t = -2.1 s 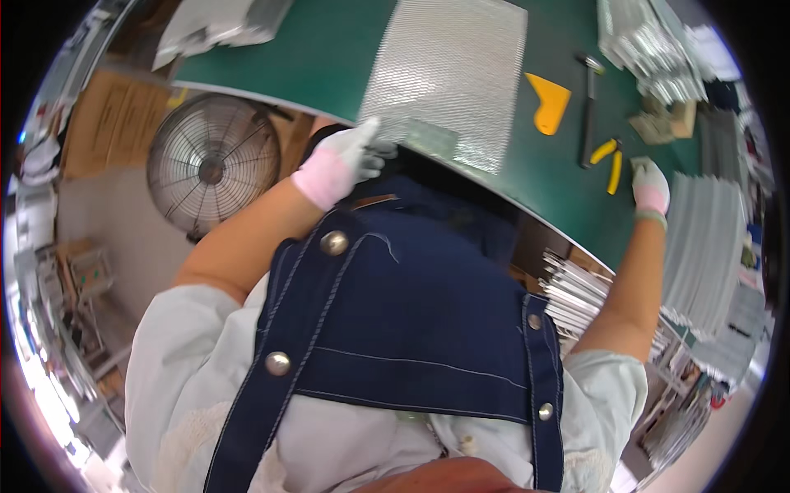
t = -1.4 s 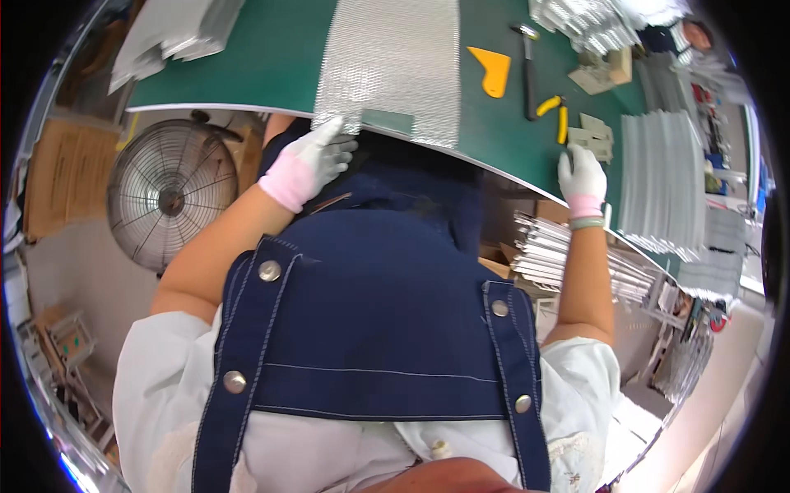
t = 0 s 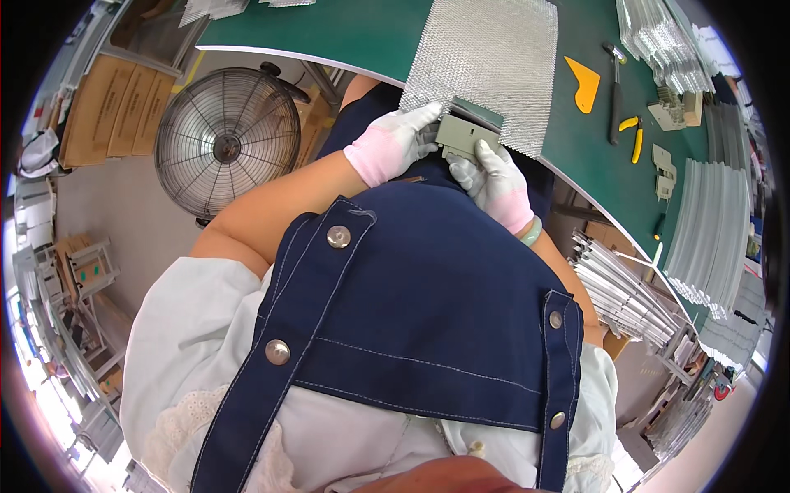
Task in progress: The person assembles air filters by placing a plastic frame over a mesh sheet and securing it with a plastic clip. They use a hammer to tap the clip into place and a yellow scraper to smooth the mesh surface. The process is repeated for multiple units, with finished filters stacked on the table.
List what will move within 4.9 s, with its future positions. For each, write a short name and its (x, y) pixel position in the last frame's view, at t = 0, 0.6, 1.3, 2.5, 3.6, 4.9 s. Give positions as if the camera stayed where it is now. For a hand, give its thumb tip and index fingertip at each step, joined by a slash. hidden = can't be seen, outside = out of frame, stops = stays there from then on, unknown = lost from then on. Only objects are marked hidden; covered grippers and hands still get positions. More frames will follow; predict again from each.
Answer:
silver mesh sheet: (485, 64) (487, 63) (496, 62) (498, 83) (498, 80) (507, 78)
gray plastic clip: (467, 137) (466, 134) (470, 114) (494, 153) (493, 151) (497, 135)
left hand: (437, 107)/(450, 115) (441, 114)/(440, 124) (483, 91)/(510, 63) (486, 119)/(513, 98) (507, 132)/(517, 95) (471, 143)/(526, 106)
right hand: (483, 143)/(471, 132) (506, 135)/(486, 134) (476, 114)/(451, 129) (499, 153)/(476, 160) (494, 154)/(473, 156) (526, 192)/(519, 187)

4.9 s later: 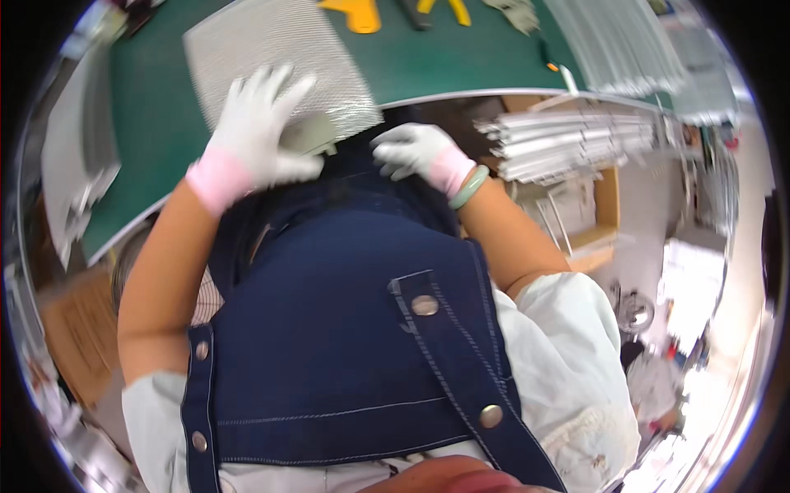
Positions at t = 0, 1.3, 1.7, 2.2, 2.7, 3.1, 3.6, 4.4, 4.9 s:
silver mesh sheet: (281, 76) (184, 125) (184, 125) (184, 125) (184, 125) (184, 125) (182, 150) (195, 172) (200, 178)
gray plastic clip: (309, 133) (299, 102) (299, 102) (299, 102) (299, 102) (299, 102) (295, 155) (290, 163) (294, 166)
bendable silver filter frame: hidden (305, 229) (305, 98) (291, 110) (292, 122) (274, 113) (271, 113) (276, 119) (281, 121)
left hand: (299, 157)/(312, 85) (58, 133)/(95, 122) (234, 130)/(222, 116) (238, 167)/(229, 185) (246, 196)/(256, 195) (226, 182)/(234, 166) (236, 176)/(242, 161) (236, 174)/(240, 164) (255, 183)/(255, 162)
right hand: (390, 145)/(386, 143) (607, 136)/(602, 118) (403, 96)/(412, 57) (369, 115)/(387, 87) (387, 149)/(384, 152) (362, 119)/(357, 120) (365, 124)/(365, 116) (348, 118)/(344, 119) (339, 133)/(330, 139)

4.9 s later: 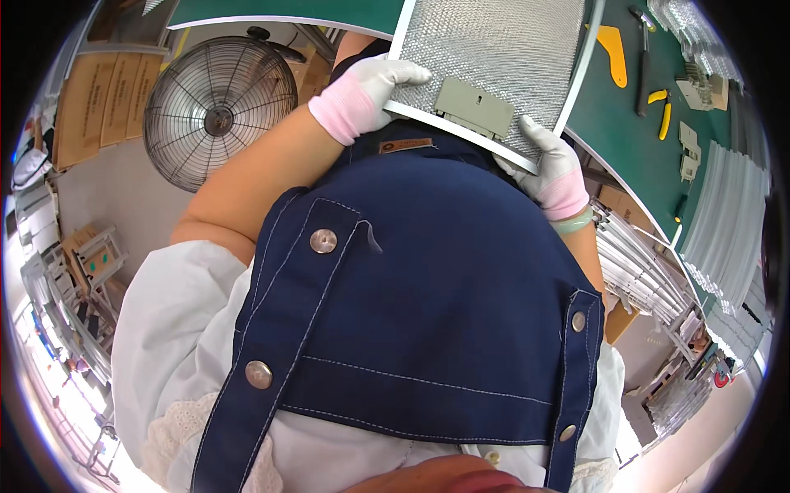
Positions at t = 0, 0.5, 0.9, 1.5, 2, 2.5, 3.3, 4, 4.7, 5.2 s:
silver mesh sheet: (491, 55) (498, 64) (499, 66) (498, 73) (498, 77) (511, 33) hidden (750, 176) (656, 237) (656, 244)
gray plastic clip: (474, 107) (476, 113) (473, 112) (470, 122) (475, 127) (466, 140) (464, 162) (649, 263) (644, 268) (641, 264)
bendable silver filter frame: (490, 62) (492, 67) (493, 67) (490, 70) (493, 73) (494, 58) outside (593, 90) (551, 146) (538, 145)
left hand: (420, 87)/(430, 69) (426, 95)/(439, 68) (407, 117)/(433, 72) (416, 98)/(428, 88) (429, 68)/(441, 72) (422, 59)/(424, 61) unknown
right hand: (528, 117)/(511, 113) (528, 128)/(522, 122) (543, 127)/(535, 116) (542, 130)/(531, 119) (558, 129)/(542, 116) (555, 131)/(538, 111) (573, 157)/(576, 106) (689, 201)/(669, 150) (671, 152)/(689, 166) (664, 145)/(678, 154)

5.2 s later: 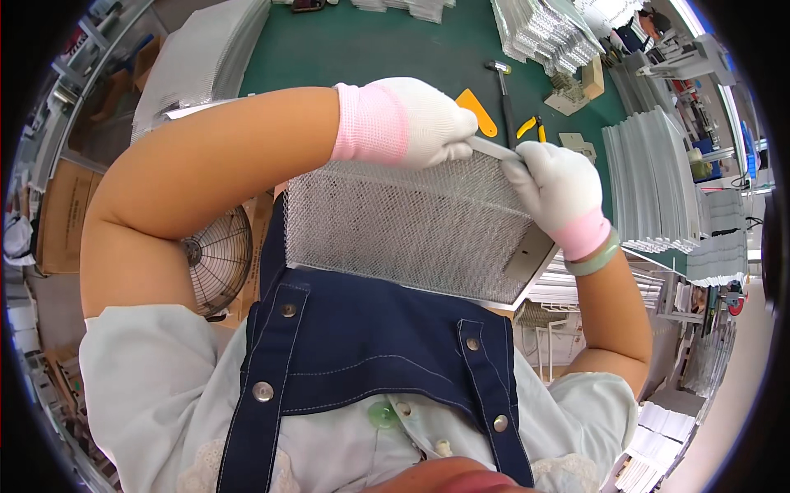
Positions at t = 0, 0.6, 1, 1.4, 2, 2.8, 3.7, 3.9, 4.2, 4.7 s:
silver mesh sheet: (410, 217) (403, 218) (406, 211) (413, 218) (402, 224) (390, 213) (389, 217) (399, 225) (407, 222) (406, 204)
gray plastic clip: (527, 256) (524, 266) (529, 257) (533, 265) (519, 260) (513, 255) (508, 244) (510, 251) (508, 233) (504, 209)
bendable silver filter frame: (410, 214) (403, 215) (406, 209) (412, 215) (401, 222) (389, 210) (389, 214) (399, 223) (407, 220) (406, 204)
left hand: (464, 154)/(449, 137) (411, 142)/(397, 128) (395, 133)/(378, 122) (423, 139)/(404, 122) (420, 148)/(395, 134) (346, 129)/(339, 131) (383, 141)/(359, 133) (411, 151)/(384, 143) (412, 150)/(389, 147) (397, 140)/(381, 139)
right hand: (503, 164)/(521, 162) (484, 163)/(502, 162) (499, 158)/(519, 163) (474, 153)/(476, 144) (441, 150)/(472, 155) (439, 146)/(459, 147) (428, 146)/(446, 150) (431, 154)/(452, 158) (441, 159)/(464, 164) (472, 123)/(483, 110)

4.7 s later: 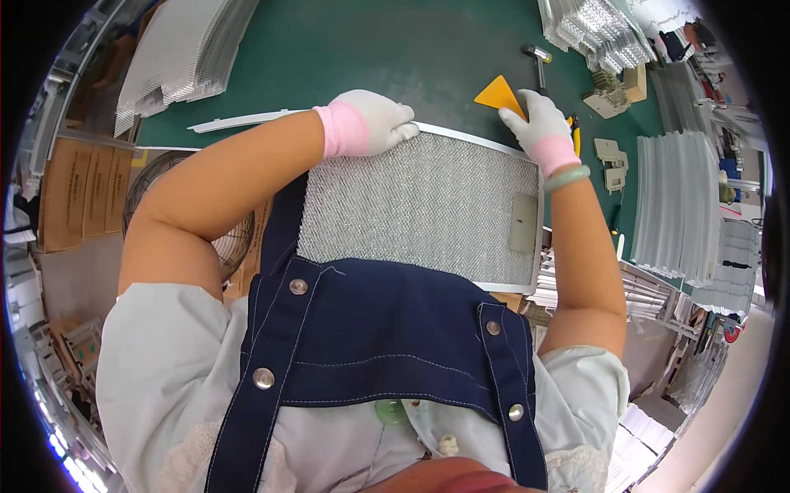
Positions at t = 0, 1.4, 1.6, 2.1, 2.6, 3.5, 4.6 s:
silver mesh sheet: (417, 203) (411, 205) (410, 206) (412, 205) (406, 202) (409, 199) (402, 212)
bendable silver filter frame: (417, 203) (411, 205) (410, 206) (412, 205) (406, 202) (409, 199) (395, 214)
yellow scraper: (501, 97) (477, 159) (474, 156) (453, 176) (453, 117) (454, 86) (454, 86)
left hand: (413, 130)/(394, 126) (418, 130)/(398, 126) (417, 130)/(397, 127) (420, 129)/(400, 125) (391, 122)/(376, 116) (391, 120)/(378, 113) (349, 143)/(355, 101)
right hand: (500, 116)/(515, 101) (486, 173)/(493, 169) (483, 170)/(491, 168) (474, 184)/(478, 148) (453, 127)/(459, 113) (416, 118)/(444, 125) (424, 123)/(461, 142)

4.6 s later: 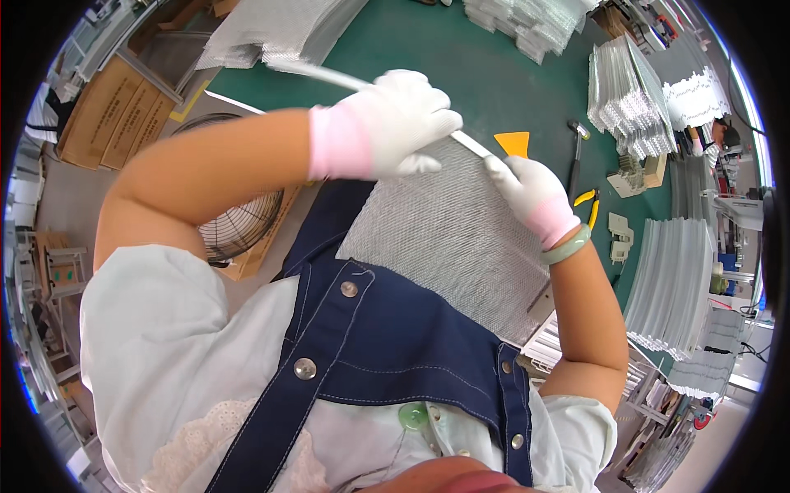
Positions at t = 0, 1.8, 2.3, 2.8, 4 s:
silver mesh sheet: (444, 232) (482, 236) (484, 226) (483, 227) (430, 211)
gray plastic clip: hidden (351, 201) (355, 195) (351, 192) (326, 205)
bendable silver filter frame: (444, 229) (483, 234) (485, 223) (483, 225) (431, 209)
yellow scraper: (513, 145) (513, 145) (513, 145) hidden (535, 185)
right hand: (486, 161)/(506, 186) (527, 131)/(496, 114) (558, 142)/(523, 129) (546, 149)/(510, 124) (554, 209)/(551, 198)

